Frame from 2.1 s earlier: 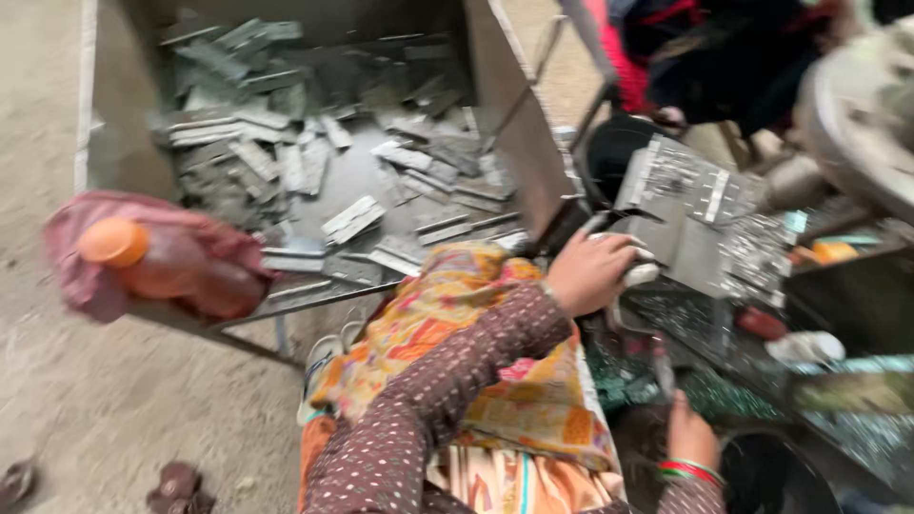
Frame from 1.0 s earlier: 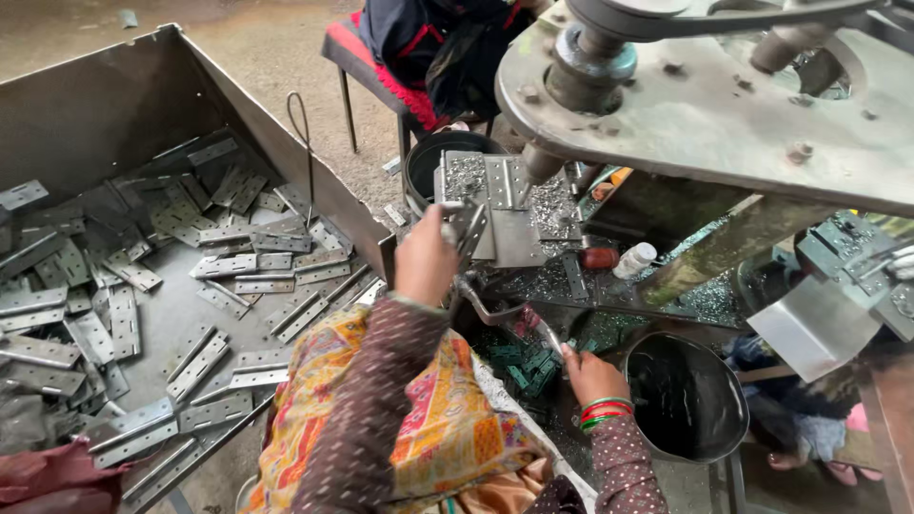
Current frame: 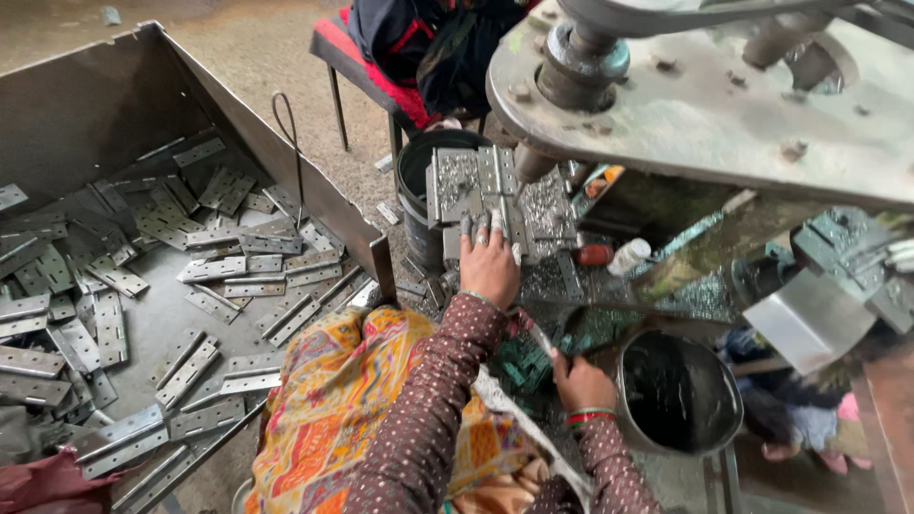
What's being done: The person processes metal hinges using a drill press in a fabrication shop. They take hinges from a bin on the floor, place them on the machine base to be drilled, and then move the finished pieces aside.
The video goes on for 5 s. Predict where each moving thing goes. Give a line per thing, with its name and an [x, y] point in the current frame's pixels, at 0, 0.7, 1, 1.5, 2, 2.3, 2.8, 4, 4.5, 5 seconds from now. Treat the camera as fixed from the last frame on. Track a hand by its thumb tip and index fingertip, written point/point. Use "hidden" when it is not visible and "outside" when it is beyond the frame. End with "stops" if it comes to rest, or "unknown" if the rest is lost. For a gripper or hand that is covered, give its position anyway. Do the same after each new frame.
steel hinge: [504, 218] [502, 214] [506, 209] [501, 194] [499, 192] [504, 192] [500, 176] hidden hidden hidden
steel hinge: [456, 243] [456, 243] [456, 243] [456, 243] [456, 243] [456, 243] [456, 243] [487, 232] [504, 224] [503, 220]
left hand: [508, 253]/[500, 238] [506, 251]/[500, 241] [509, 236]/[505, 236] [503, 228]/[500, 231] [500, 234]/[498, 237] [501, 242]/[497, 243] [496, 222]/[494, 226] [487, 247]/[474, 221] [510, 253]/[503, 235] [507, 248]/[503, 239]
right hand: [556, 352]/[572, 370] [557, 354]/[566, 371] [559, 356]/[570, 378] [565, 352]/[579, 372] [564, 346]/[580, 369] [557, 357]/[568, 381] [551, 358]/[557, 371] [565, 340]/[575, 365] [569, 337]/[577, 362] [559, 350]/[567, 370]

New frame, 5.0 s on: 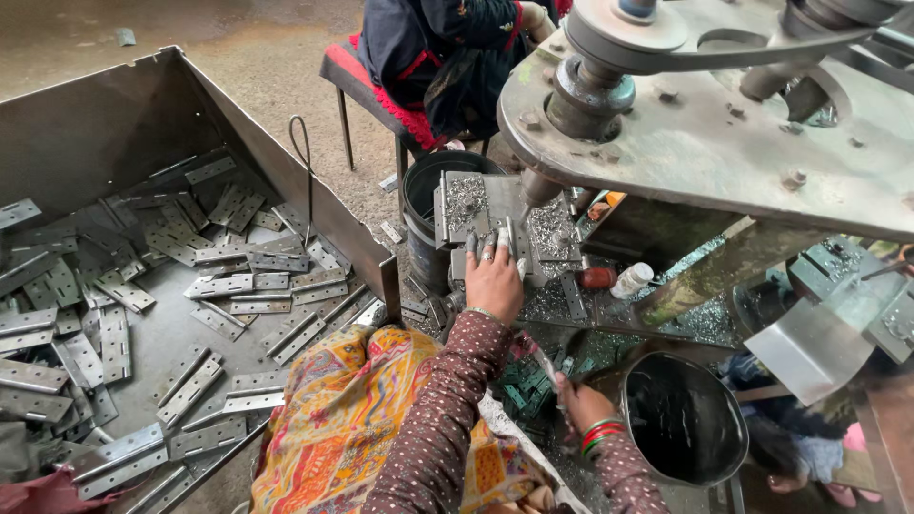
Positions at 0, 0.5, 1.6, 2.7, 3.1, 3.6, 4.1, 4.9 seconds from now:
drill press feed lever: [543, 363] [538, 367] [539, 366] [558, 357] [562, 363] [564, 362] [555, 369] [542, 369]
steel hinge: [507, 243] [508, 234] [508, 218] [502, 213] stops
steel hinge: [191, 390] [191, 390] [191, 390] [191, 390] [200, 391] [187, 404] [215, 369] [470, 272]
steel hinge: hidden hidden hidden hidden hidden [127, 446] [187, 390] [474, 292]
left hand: [511, 271]/[507, 262] [508, 264]/[506, 262] [507, 260]/[505, 259] [213, 411]/[208, 393] [181, 410]/[177, 392] [193, 416]/[185, 400] [222, 392]/[218, 381] [449, 273]/[448, 254]
right hand: [562, 374]/[569, 394] [562, 378]/[570, 406] [560, 384]/[565, 402] [577, 360]/[586, 388] [578, 361]/[593, 392] [582, 365]/[592, 401] [576, 375]/[582, 400] [561, 378]/[571, 405]

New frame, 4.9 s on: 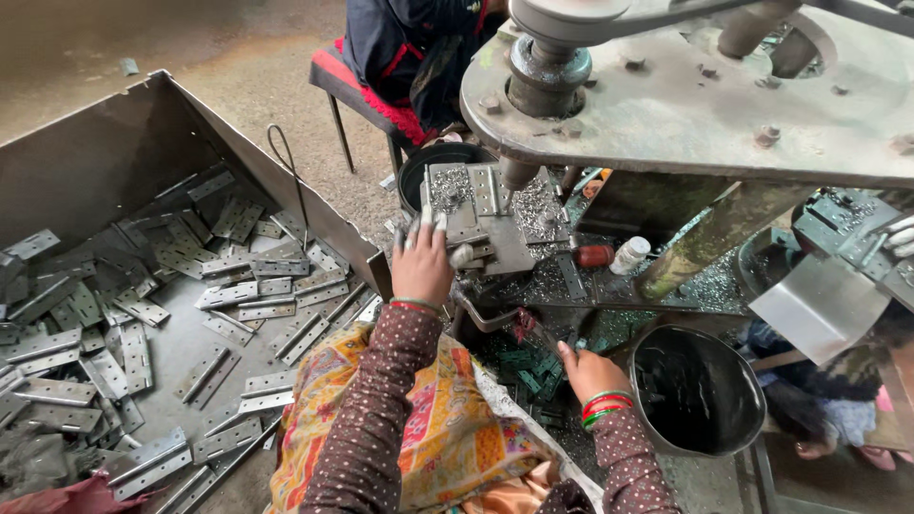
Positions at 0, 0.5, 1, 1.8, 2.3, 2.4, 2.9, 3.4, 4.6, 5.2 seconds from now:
drill press feed lever: [544, 337] [544, 333] [545, 333] [536, 317] [536, 317] [536, 317] [546, 320] [550, 323] [545, 344] [541, 343]
steel hinge: [491, 190] [491, 190] [491, 190] [491, 190] [491, 190] [491, 190] [491, 190] [491, 190] [488, 176] [486, 164]
steel hinge: [460, 246] [457, 233] [497, 250] [465, 247] [465, 247] [465, 247] [465, 247] [481, 246] [496, 224] [493, 208]
left hand: [442, 251]/[439, 233] [462, 275]/[433, 237] [503, 286]/[498, 271] [515, 394]/[522, 365] [517, 411]/[534, 379] [518, 407]/[538, 374] [426, 334]/[482, 307] [485, 286]/[465, 275] [500, 261]/[496, 255] [495, 244]/[492, 243]
right hand: [563, 344]/[576, 370] [563, 345]/[579, 368] [564, 341]/[580, 365] [548, 364]/[541, 335] [561, 368]/[551, 348] [560, 370]/[551, 350] [579, 337]/[592, 313] [553, 340]/[583, 343] [546, 364]/[567, 373] [546, 360]/[566, 368]

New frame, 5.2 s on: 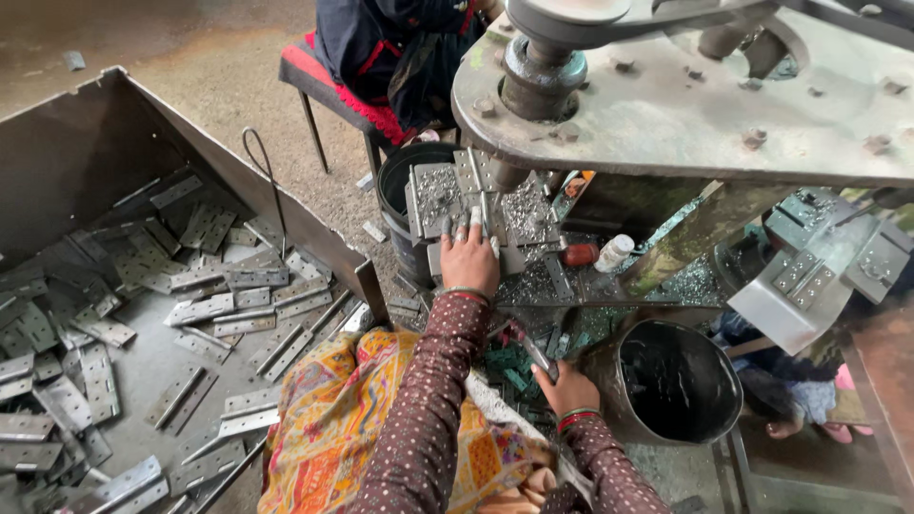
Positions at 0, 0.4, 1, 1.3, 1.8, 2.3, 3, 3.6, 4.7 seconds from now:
steel hinge: [484, 216] [479, 203] [476, 195] [480, 218] hidden hidden hidden hidden hidden
steel hinge: [437, 260] [437, 260] [437, 260] [437, 260] [496, 266] [473, 250] [480, 229] [483, 233] [481, 205]
left hand: [486, 252]/[483, 251] [483, 236]/[479, 236] [480, 236]/[479, 238] [484, 260]/[484, 262] [496, 277]/[495, 269] [473, 275]/[451, 261] [489, 259]/[484, 254] [490, 264]/[483, 260] [486, 251]/[484, 252]

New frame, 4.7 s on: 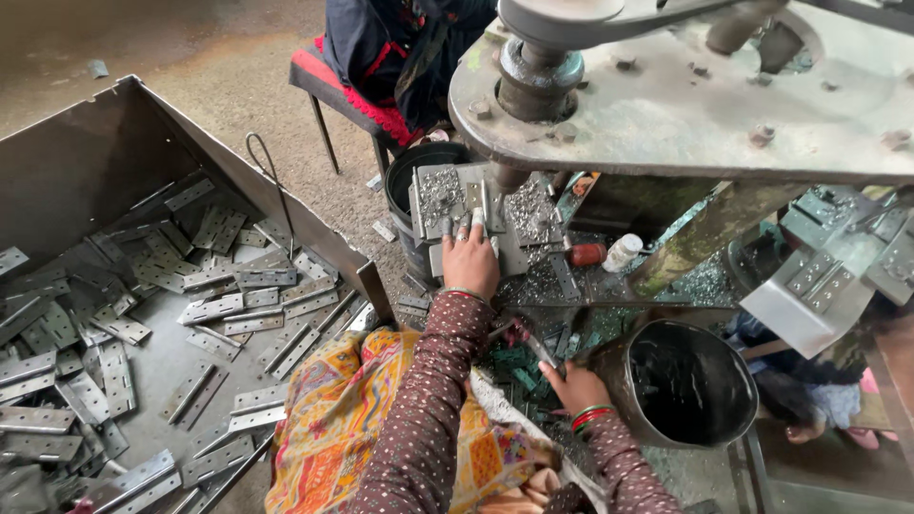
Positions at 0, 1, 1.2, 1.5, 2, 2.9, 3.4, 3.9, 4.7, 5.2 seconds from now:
steel hinge: [483, 204] [480, 199] [480, 199] [480, 199] [480, 199] [480, 199] [484, 195] [482, 189] [481, 188] [475, 173]
steel hinge: [141, 483] [141, 483] [141, 490] [158, 465] [347, 295] [500, 262] [496, 242] [495, 234] [491, 235] [485, 216]
steel hinge: hidden hidden hidden [118, 507] [312, 323] [443, 270] stops
left hand: [487, 249]/[485, 251] [218, 444]/[218, 436] [120, 510]/[124, 507] [126, 497]/[130, 493] [324, 350]/[325, 341] [508, 316]/[493, 289] [501, 272]/[493, 259] [499, 266]/[491, 251] [498, 269]/[490, 260] [494, 256]/[489, 250]
right hand: [539, 368]/[565, 372] [534, 336]/[560, 364] [528, 337]/[554, 367] [545, 339]/[570, 367] [562, 362]/[585, 381] [556, 358]/[581, 376] [555, 357]/[582, 376] [552, 363]/[576, 384] [550, 374]/[565, 389] [552, 372]/[566, 393]

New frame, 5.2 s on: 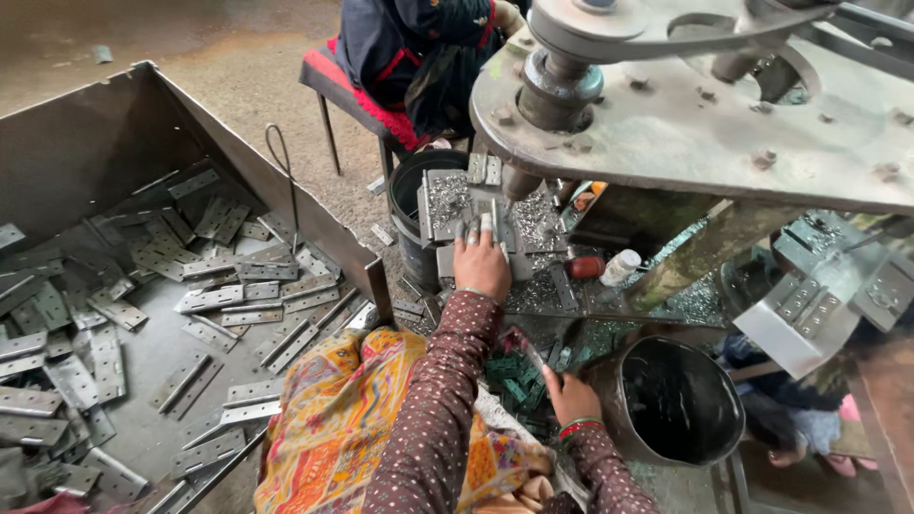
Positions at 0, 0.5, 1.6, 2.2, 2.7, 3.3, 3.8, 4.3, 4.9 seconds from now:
drill press feed lever: [533, 356] [532, 358] [542, 339] [539, 339] [542, 341] [537, 355] [537, 350] [535, 355] [544, 345]
steel hinge: [447, 261] [447, 261] [505, 262] [478, 247] [509, 255] [499, 235] [497, 213] [495, 205] [491, 193]
left hand: [500, 251]/[494, 245] [496, 246]/[491, 249] [506, 302]/[502, 287] [490, 266]/[491, 245] [515, 294]/[506, 286] [504, 264]/[497, 252] [500, 251]/[496, 248] stops
right hand: [548, 368]/[560, 390] [549, 370]/[559, 393] [559, 342]/[576, 369] [554, 348]/[572, 374] [557, 349]/[575, 373] [553, 369]/[565, 390] [552, 365]/[564, 381] [556, 366]/[566, 383] [562, 359]/[578, 378]

